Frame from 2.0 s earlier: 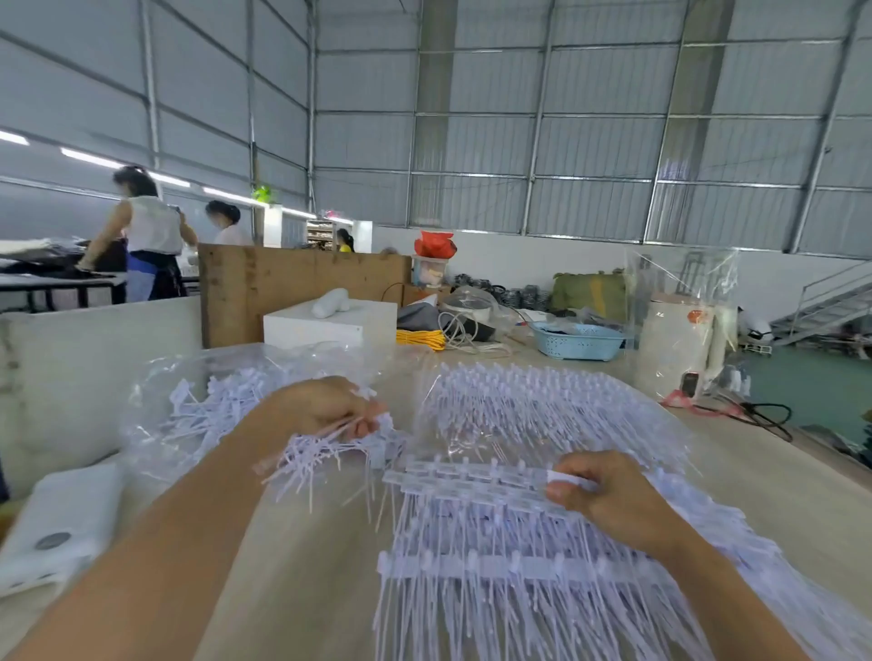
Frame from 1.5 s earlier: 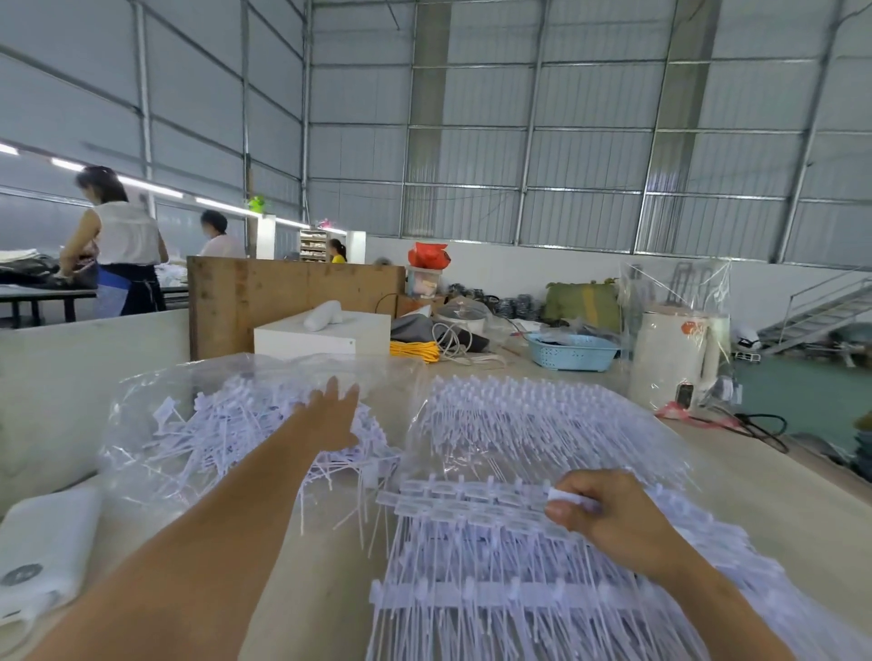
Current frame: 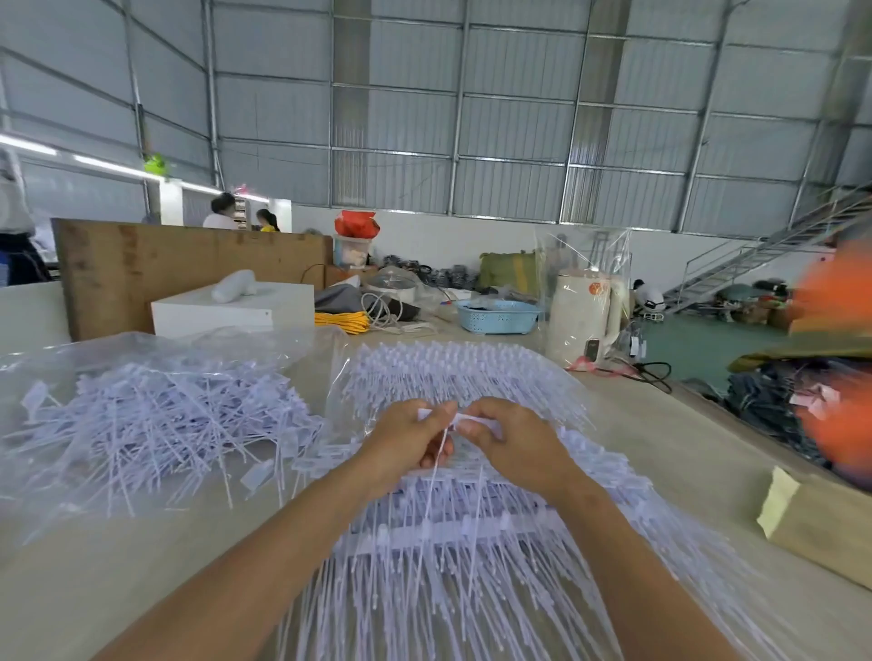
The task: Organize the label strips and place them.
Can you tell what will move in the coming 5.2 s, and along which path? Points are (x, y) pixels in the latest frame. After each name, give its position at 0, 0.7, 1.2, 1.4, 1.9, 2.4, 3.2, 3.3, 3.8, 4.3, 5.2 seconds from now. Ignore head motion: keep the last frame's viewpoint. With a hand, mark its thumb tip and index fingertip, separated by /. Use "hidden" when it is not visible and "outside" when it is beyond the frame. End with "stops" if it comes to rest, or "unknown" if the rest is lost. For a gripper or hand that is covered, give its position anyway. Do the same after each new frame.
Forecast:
white label tie strip: (466, 420) (542, 368) (474, 432) (476, 420) (483, 401) (481, 404) (463, 429) (454, 442) (455, 437) (451, 433) (458, 420)
left hand: (455, 401)/(453, 426) (386, 356)/(394, 362) (470, 407)/(460, 428) (466, 396)/(462, 420) (463, 401)/(444, 414) (454, 388)/(466, 410) (455, 410)/(455, 428) (461, 412)/(459, 436) (458, 395)/(447, 445) (390, 394)/(386, 408) (449, 338)/(499, 417)
right hand: (458, 418)/(463, 425) (517, 364)/(516, 372) (465, 429)/(458, 390) (471, 423)/(477, 429) (480, 400)/(483, 405) (492, 374)/(486, 368) (475, 386)/(455, 440) (451, 424)/(452, 465) (443, 440)/(448, 469) (436, 424)/(464, 445) (431, 439)/(437, 423)

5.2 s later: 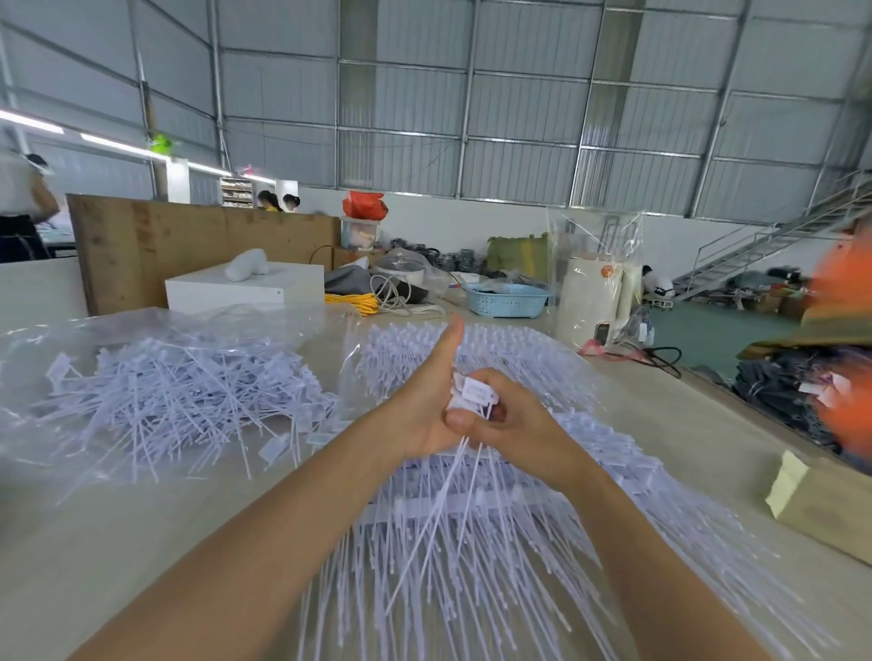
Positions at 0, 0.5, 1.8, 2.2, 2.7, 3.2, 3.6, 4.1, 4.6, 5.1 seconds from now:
white label tie strip: (473, 397) (546, 348) hidden hidden hidden hidden hidden hidden hidden hidden
long white label tie strip: hidden hidden (440, 446) (440, 446) (457, 381) (450, 412) (433, 407) (446, 412) (440, 394) (434, 398)
small bunch of white label ties: hidden hidden hidden hidden hidden hidden hidden hidden (348, 345) (407, 397)
left hand: (465, 315)/(515, 394) (522, 365)/(531, 399) (216, 382)/(219, 373) (391, 395)/(396, 397) (408, 388)/(389, 378) (445, 394)/(437, 395) (437, 378)/(423, 396) (449, 385)/(428, 398) (361, 337)/(368, 348) (452, 378)/(443, 390)
right hand: (447, 414)/(452, 399) (525, 341)/(532, 341) (495, 389)/(501, 367) (474, 445)/(472, 447) (508, 385)/(501, 375) (438, 421)/(452, 443) (432, 416)/(433, 418) (429, 411)/(433, 421) (421, 392)/(424, 393) (438, 401)/(439, 410)

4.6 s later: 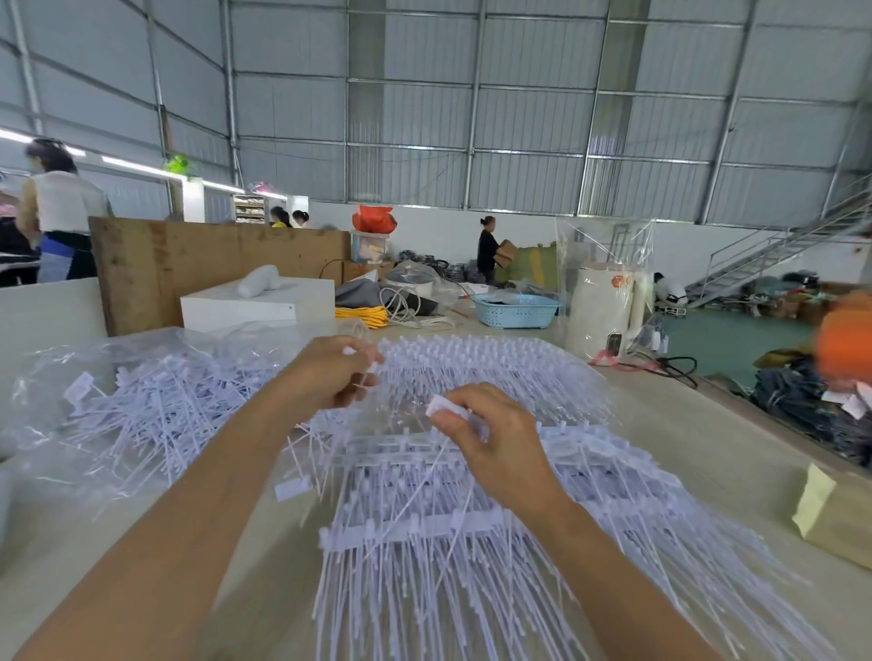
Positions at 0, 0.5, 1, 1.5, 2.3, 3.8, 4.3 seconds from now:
long white label tie strip: (452, 410) (446, 414) (487, 396) (473, 408) (474, 416) stops
small bunch of white label ties: (360, 361) (419, 413) (438, 376) (434, 377) (286, 345) hidden hidden
clear plastic bag of label ties: (184, 406) (184, 406) (184, 406) (184, 406) (184, 406) (188, 380) (203, 381)
left hand: (372, 352)/(379, 363) (463, 393)/(455, 406) (471, 366)/(470, 387) (469, 369)/(458, 395) (298, 320)/(300, 331) (264, 372)/(276, 332) (233, 370)/(216, 360)
right hand: (433, 409)/(435, 409) (450, 417)/(451, 426) (470, 392)/(470, 407) (457, 405)/(457, 425) (459, 422)/(466, 438) (453, 422)/(457, 433) (451, 421)/(464, 434)

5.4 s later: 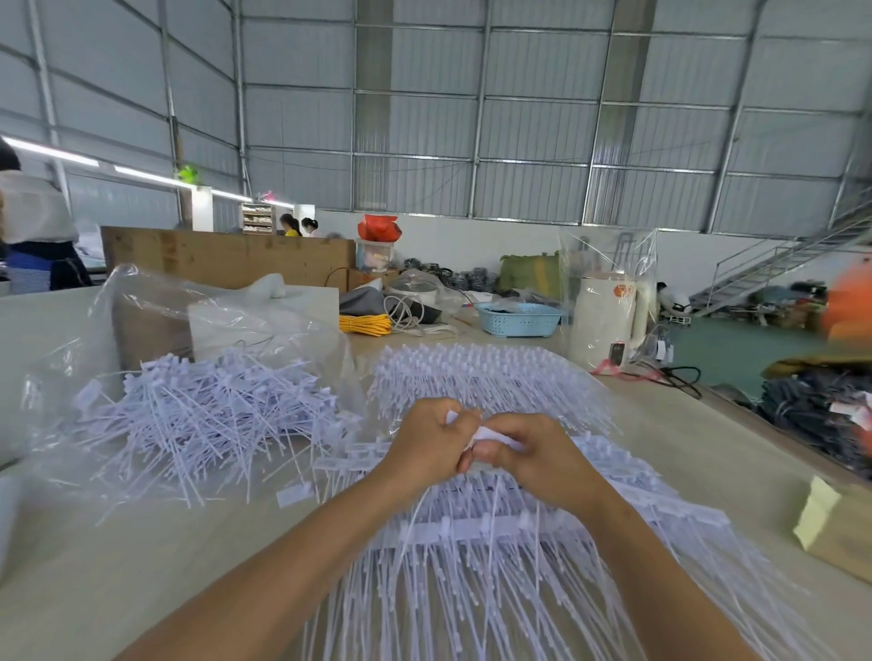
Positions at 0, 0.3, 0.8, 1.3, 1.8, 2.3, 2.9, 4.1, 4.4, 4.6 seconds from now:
long white label tie strip: (493, 438) (542, 406) (457, 310) (439, 432) (434, 435) (469, 420) (456, 433) (479, 422) (497, 402) (498, 390)
small bunch of white label ties: hidden (419, 416) (432, 464) (401, 429) (404, 435) (376, 381) (261, 388) hidden hidden hidden
left hand: (478, 410)/(470, 445) (433, 404)/(429, 412) (437, 443)/(437, 454) (418, 392)/(423, 423) (422, 391)/(420, 420) (366, 339)/(382, 378) (275, 386)/(265, 383) (486, 387)/(478, 415) (435, 383)/(440, 385) (420, 375)/(427, 375)
right hand: (468, 443)/(467, 450) (512, 400)/(537, 419) (408, 302)/(405, 317) (417, 439)/(439, 437) (415, 440)/(425, 433) (447, 419)/(456, 400) (434, 436)/(443, 418) (447, 421)/(467, 399) (506, 468)/(528, 406) (523, 434)/(540, 395)

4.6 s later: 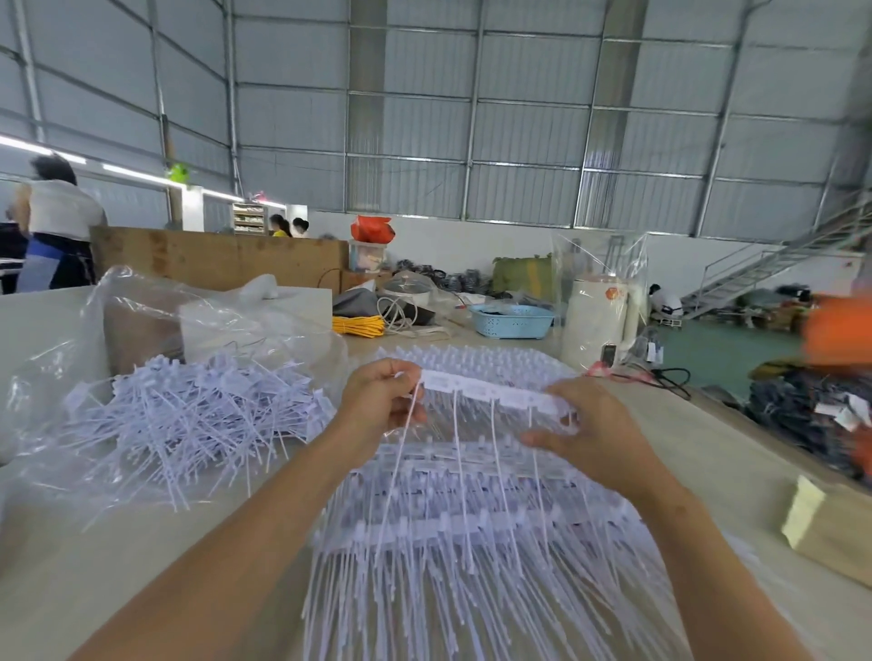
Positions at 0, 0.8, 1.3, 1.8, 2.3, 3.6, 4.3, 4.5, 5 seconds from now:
long white label tie strip: (493, 393) (475, 442) (471, 458) (498, 436) (503, 445) (497, 486) stops
small bunch of white label ties: hidden hidden hidden (428, 427) (460, 431) (235, 119) hidden hidden hidden
single white label tie: (286, 497) (286, 497) (286, 497) (286, 497) (286, 497) (286, 497) (286, 497) (286, 497) (261, 467)
left hand: (415, 377)/(422, 377) (460, 415)/(458, 433) (455, 446)/(447, 462) (429, 408)/(438, 417) (483, 426)/(486, 441) (253, 131)/(259, 178) (309, 399)/(298, 373) (349, 384)/(353, 382) (288, 489)/(282, 502)
right hand: (517, 436)/(534, 397) (470, 450)/(475, 457) (458, 448)/(461, 445) (479, 428)/(496, 431) (468, 458)/(482, 433) (473, 490)/(493, 502) stops

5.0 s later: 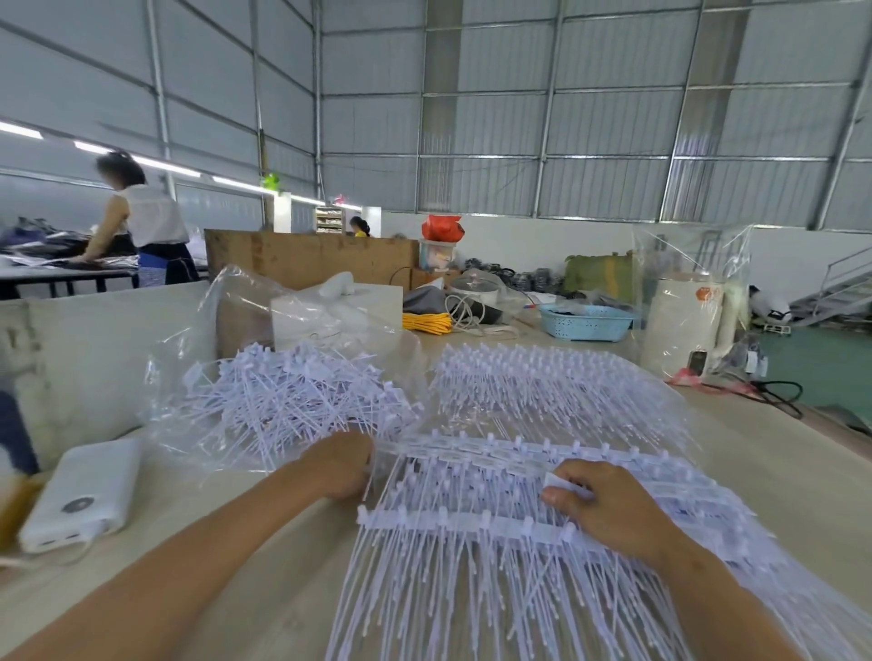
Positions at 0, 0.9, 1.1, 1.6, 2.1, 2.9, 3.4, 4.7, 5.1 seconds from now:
long white label tie strip: (565, 485) (566, 486) (565, 486) (565, 486) (563, 486) (578, 468) (578, 447) (587, 442) (728, 373)
small bunch of white label ties: hidden hidden hidden hidden hidden hidden hidden (537, 429) (515, 350)
single white label tie: (337, 446) (296, 386) hidden hidden hidden hidden hidden hidden hidden
clear plastic bag of label ties: (283, 382) (283, 382) (282, 385) (292, 381) (283, 382) (304, 391) stops
left hand: (360, 471)/(355, 482) (292, 378)/(292, 386) (332, 397)/(327, 398) (288, 403)/(281, 409) (328, 362)/(327, 359) (571, 449)/(551, 485) (563, 427)/(547, 448) (574, 426)/(572, 453) (508, 327)/(517, 348)
right hand: (542, 486)/(565, 502) (541, 486)/(569, 503) (541, 486)/(567, 502) (540, 485)/(564, 499) (538, 487)/(562, 502) (546, 488)/(566, 457) (555, 446)/(569, 464) (572, 445)/(579, 463) (723, 371)/(713, 394)

